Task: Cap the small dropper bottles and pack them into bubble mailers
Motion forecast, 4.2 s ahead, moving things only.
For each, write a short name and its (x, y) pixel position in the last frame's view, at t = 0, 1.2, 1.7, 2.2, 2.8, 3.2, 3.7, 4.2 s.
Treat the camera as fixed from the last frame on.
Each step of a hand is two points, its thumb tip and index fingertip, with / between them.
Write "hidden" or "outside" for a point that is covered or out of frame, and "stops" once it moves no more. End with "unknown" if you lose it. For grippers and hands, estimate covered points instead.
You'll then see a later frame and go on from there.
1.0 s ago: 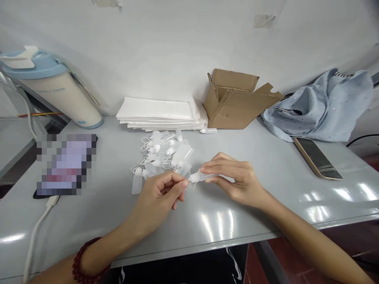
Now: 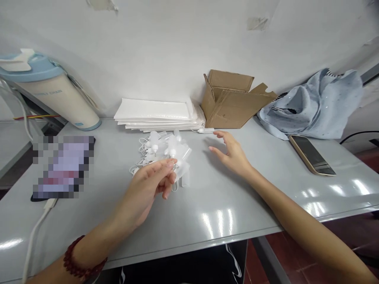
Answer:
small translucent dropper bottle: (206, 131) (212, 144) (206, 163) (205, 170) (204, 170) (203, 171) (193, 174) (193, 173)
left hand: (174, 163)/(174, 178) (171, 166)/(175, 159) (181, 171)/(184, 169) (180, 172)/(183, 186) (182, 171)/(184, 187) (181, 170)/(183, 186) (177, 169)/(180, 182) (176, 167)/(182, 180)
right hand: (210, 148)/(212, 133) (209, 146)/(210, 144) (208, 165)/(207, 159) (207, 172)/(203, 168) (206, 174)/(200, 168) (205, 174)/(199, 170) (196, 185)/(192, 176) (200, 181)/(197, 185)

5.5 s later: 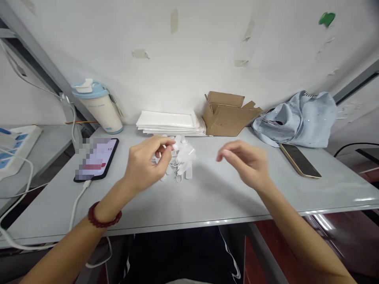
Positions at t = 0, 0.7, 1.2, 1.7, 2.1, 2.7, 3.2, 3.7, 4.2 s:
small translucent dropper bottle: hidden (199, 186) (199, 186) (199, 186) (199, 186) (199, 186) (199, 186) (199, 186) (209, 176)
white bubble mailer: (168, 120) (168, 120) (168, 120) (166, 120) (192, 168) (199, 152) (209, 151) (226, 148) (227, 155)

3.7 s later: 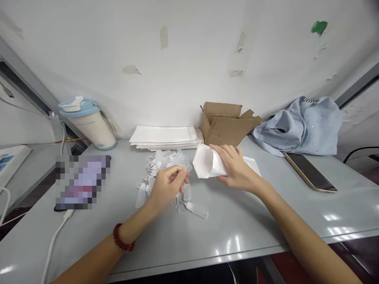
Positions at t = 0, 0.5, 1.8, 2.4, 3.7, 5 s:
small translucent dropper bottle: (197, 210) (207, 200) hidden hidden hidden hidden
white bubble mailer: (225, 163) (227, 171) (228, 176) (224, 177) (224, 176) (227, 183)
left hand: (190, 172)/(191, 182) (198, 205)/(201, 199) (189, 173)/(183, 165) (186, 177)/(188, 180) (182, 172)/(179, 163) (197, 192)/(205, 189)
right hand: (219, 174)/(209, 147) (221, 179)/(205, 161) (212, 182)/(201, 162) (210, 187)/(197, 167) (211, 186)/(200, 163) (204, 198)/(192, 173)

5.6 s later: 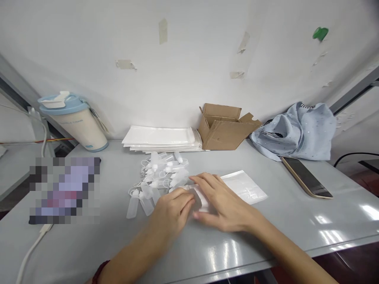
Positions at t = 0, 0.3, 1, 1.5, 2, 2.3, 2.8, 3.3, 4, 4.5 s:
white bubble mailer: (228, 191) (224, 204) (222, 193) (223, 196) (214, 186) (224, 185) (226, 162) (228, 159) (223, 158) (223, 158)
white bubble mailer: (160, 136) (160, 136) (160, 136) (160, 136) (160, 136) (160, 136) (160, 136) (162, 137) (177, 143) (201, 171)
left hand: (190, 198)/(198, 205) (193, 203)/(195, 220) (200, 208)/(213, 212) (196, 201)/(201, 186) (180, 180)/(181, 195) (184, 187)/(192, 179) (206, 163)/(205, 170) (188, 144)/(186, 137) (167, 149)/(175, 150) (154, 151)/(172, 162)
right hand: (199, 208)/(190, 180) (207, 183)/(207, 192) (210, 176)/(209, 185) (210, 174)/(209, 183) (194, 204)/(191, 175) (211, 183)/(195, 180) (212, 183)/(208, 156) (209, 168)/(201, 159) (216, 160)/(218, 141) (216, 175)/(199, 162)

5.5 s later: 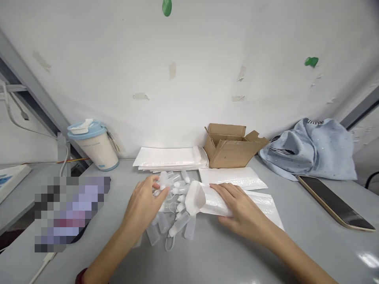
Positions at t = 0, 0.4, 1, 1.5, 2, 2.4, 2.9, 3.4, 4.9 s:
white bubble mailer: (232, 205) (231, 206) (231, 204) (230, 205) (230, 203) (228, 205) (230, 212) (226, 203) (239, 218)
small translucent dropper bottle: (163, 181) (176, 187) hidden hidden hidden hidden hidden hidden hidden
small translucent dropper bottle: hidden hidden hidden hidden (159, 187) (178, 193) hidden hidden hidden
small translucent dropper bottle: hidden hidden hidden hidden hidden hidden hidden (178, 187) (178, 201)
left hand: (165, 185)/(159, 178) (172, 188)/(174, 185) (171, 188)/(174, 185) (168, 187)/(172, 187) (157, 179)/(159, 185) (172, 196)/(174, 206) (185, 208)/(192, 218) (173, 193)/(175, 188) (153, 192)/(150, 192)
right hand: (225, 212)/(209, 188) (225, 216)/(208, 190) (221, 215)/(209, 189) (221, 214)/(210, 189) (222, 212)/(211, 187) (223, 216)/(210, 188) (222, 227)/(203, 198) (228, 215)/(212, 187) (247, 230)/(240, 188)

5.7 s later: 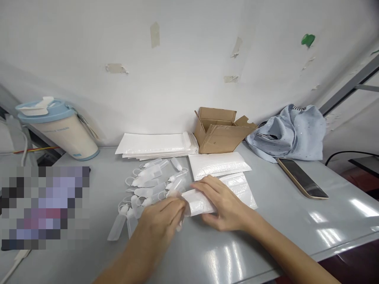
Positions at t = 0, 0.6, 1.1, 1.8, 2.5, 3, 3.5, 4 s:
white bubble mailer: (216, 198) (209, 200) (219, 195) (229, 199) (220, 163) stops
right hand: (206, 212)/(190, 189) (205, 211)/(195, 183) (207, 198)/(192, 192) (215, 207)/(203, 205) (220, 173)/(216, 164) (220, 173)/(217, 163) (217, 173)/(216, 163) (216, 173)/(216, 163)

